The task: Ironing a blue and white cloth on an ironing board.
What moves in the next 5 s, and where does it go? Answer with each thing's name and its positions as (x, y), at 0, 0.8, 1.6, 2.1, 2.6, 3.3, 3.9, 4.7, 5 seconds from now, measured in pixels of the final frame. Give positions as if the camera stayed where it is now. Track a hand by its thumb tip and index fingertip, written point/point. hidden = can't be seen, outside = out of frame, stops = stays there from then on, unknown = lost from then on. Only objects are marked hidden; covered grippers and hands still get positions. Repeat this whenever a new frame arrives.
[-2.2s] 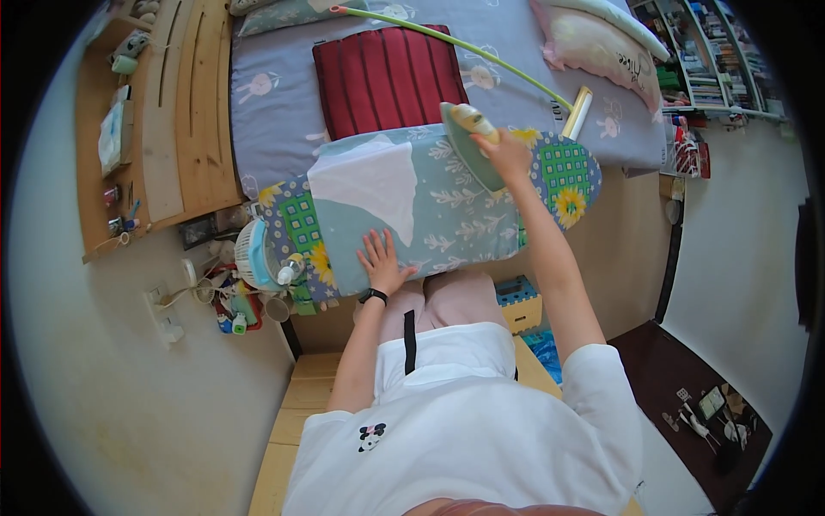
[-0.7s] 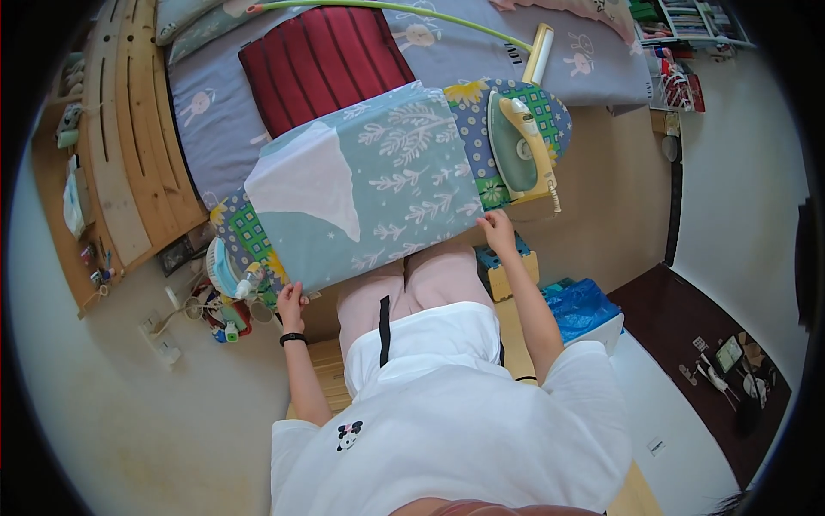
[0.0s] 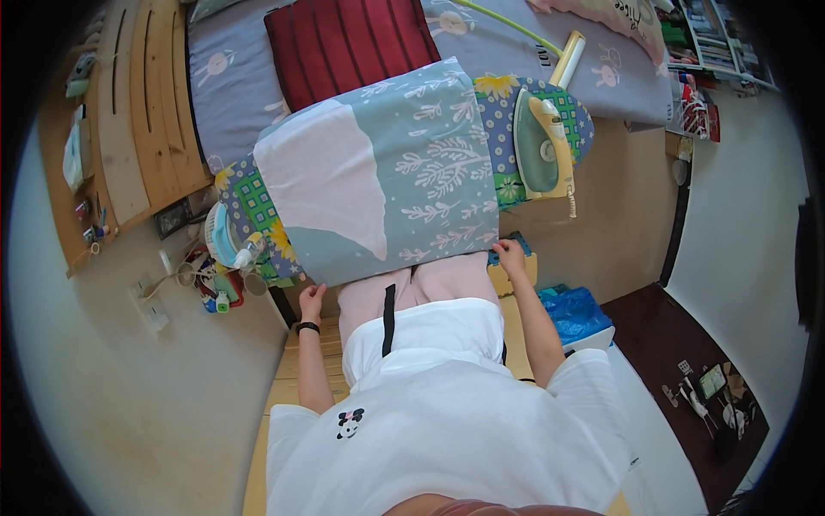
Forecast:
yellow and green iron: (544, 144) (544, 144) (544, 144) (539, 138) (515, 130) (448, 132) stops
left hand: (323, 285)/(320, 288) (371, 199)/(370, 171) (343, 165)/(344, 138) (345, 202)/(334, 177) (354, 239)/(312, 214) (349, 245)/(312, 214) unknown
right hand: (493, 246)/(498, 245) (399, 177)/(393, 150) (420, 161)/(415, 134) (541, 145)/(570, 126) (529, 141)/(532, 125) (460, 142)/(453, 124) (447, 151)/(457, 128) stops

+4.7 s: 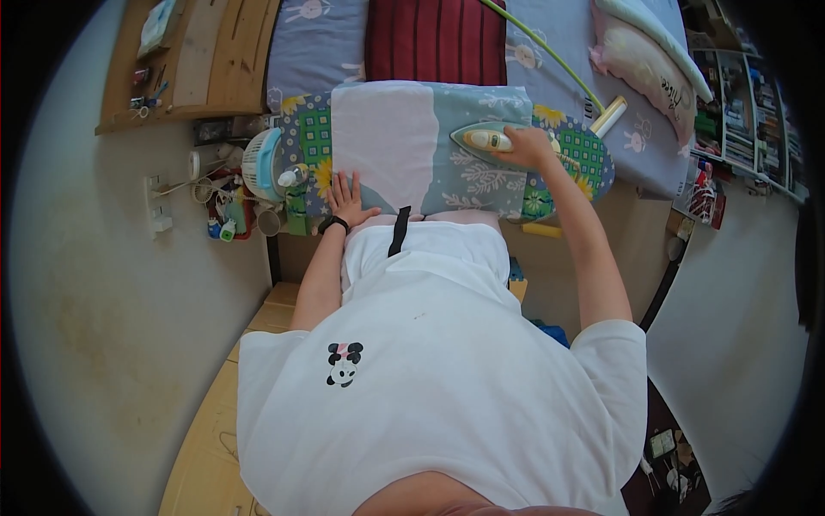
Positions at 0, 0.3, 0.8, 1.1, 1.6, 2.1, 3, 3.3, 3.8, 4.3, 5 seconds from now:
yellow and green iron: (498, 143) (497, 143) (497, 144) (497, 143) (497, 142) (553, 122) (526, 156) (526, 158) (532, 153) (531, 145) (537, 158)
right hand: (497, 155)/(510, 139) (497, 154)/(510, 139) (496, 154)/(510, 138) (497, 154)/(510, 139) (495, 152)/(509, 136) (548, 114)/(565, 120) (523, 160)/(539, 152) (524, 161)/(539, 154) (530, 152)/(551, 155) (529, 141)/(541, 142) (540, 163)/(551, 160)

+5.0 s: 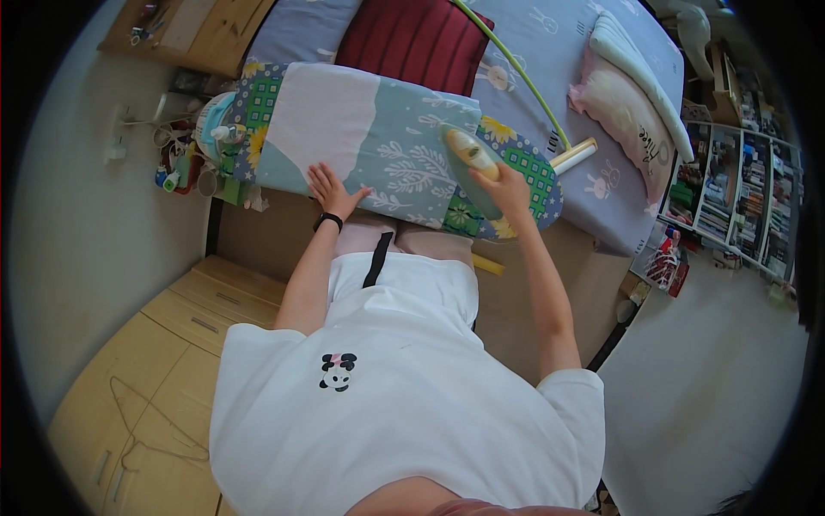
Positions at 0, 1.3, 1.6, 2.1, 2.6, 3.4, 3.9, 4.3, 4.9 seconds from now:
yellow and green iron: (474, 168) (407, 144) (375, 152) (414, 87) (334, 151) (326, 126) (343, 79) (326, 113) (325, 103)
left hand: (370, 190)/(319, 163) (346, 192)/(293, 172) (350, 192)/(291, 170) (350, 194)/(294, 168) (306, 191)/(278, 165) (304, 196)/(289, 175) unknown
right hand: (474, 171)/(490, 173) (403, 156)/(431, 150) (367, 168)/(391, 156) (409, 81)/(437, 89) (328, 165)/(356, 157) (320, 138)/(349, 128) (338, 74)/(368, 80) (319, 119)/(352, 113) (320, 108)/(351, 105)

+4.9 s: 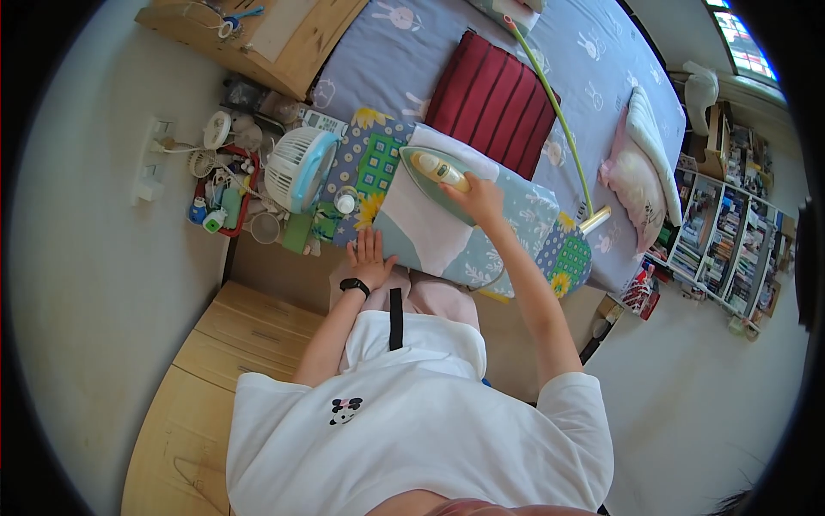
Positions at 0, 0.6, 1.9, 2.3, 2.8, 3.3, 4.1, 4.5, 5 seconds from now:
yellow and green iron: (441, 179) (476, 151) (465, 197) (522, 215) (559, 248) (537, 260) (529, 245) stops
right hand: (442, 189)/(464, 186) (483, 149)/(495, 162) (448, 196)/(460, 202) (517, 216)/(518, 226) (564, 254)/(561, 257) (534, 275)/(542, 265) (520, 261)/(532, 252) stops

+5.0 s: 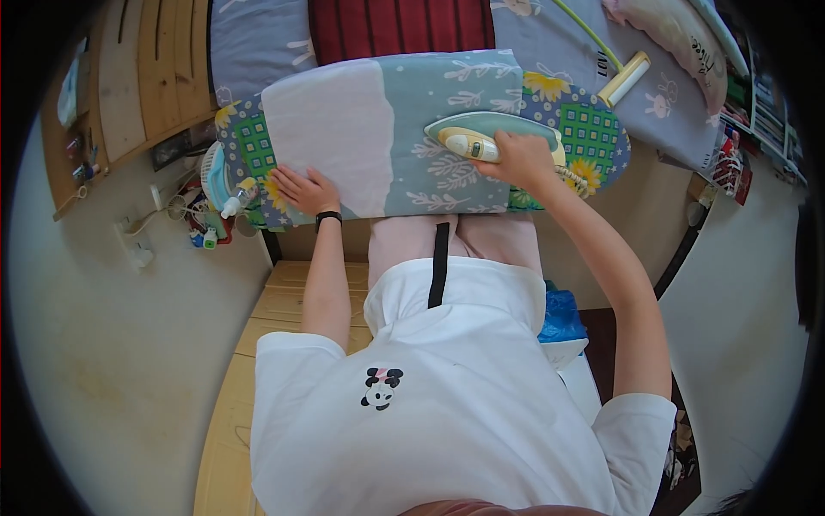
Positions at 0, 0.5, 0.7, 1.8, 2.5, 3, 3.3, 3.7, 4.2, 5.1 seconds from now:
yellow and green iron: (491, 142) (491, 141) (489, 141) (490, 141) (490, 142) (489, 143) (489, 143) (488, 142) (520, 126) (478, 159)
right hand: (477, 165)/(502, 150) (478, 166)/(502, 150) (477, 166)/(502, 150) (477, 165)/(503, 150) (477, 165)/(504, 152) (476, 164)/(504, 151) (476, 164)/(503, 151) (477, 163)/(503, 149) (517, 129)/(544, 129) (466, 185)/(489, 167)

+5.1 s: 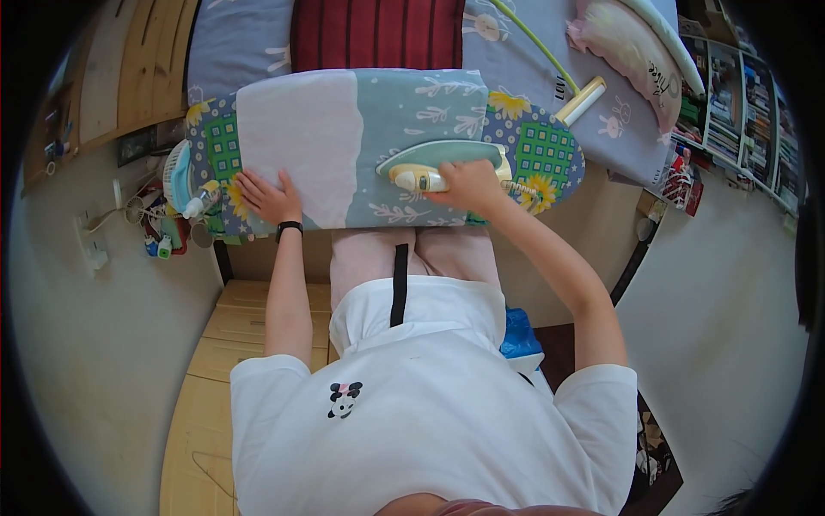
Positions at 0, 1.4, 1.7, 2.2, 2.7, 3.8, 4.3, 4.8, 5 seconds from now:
yellow and green iron: (441, 172) (449, 148) stops
right hand: (428, 197)/(452, 180) (446, 144)/(466, 156) stops

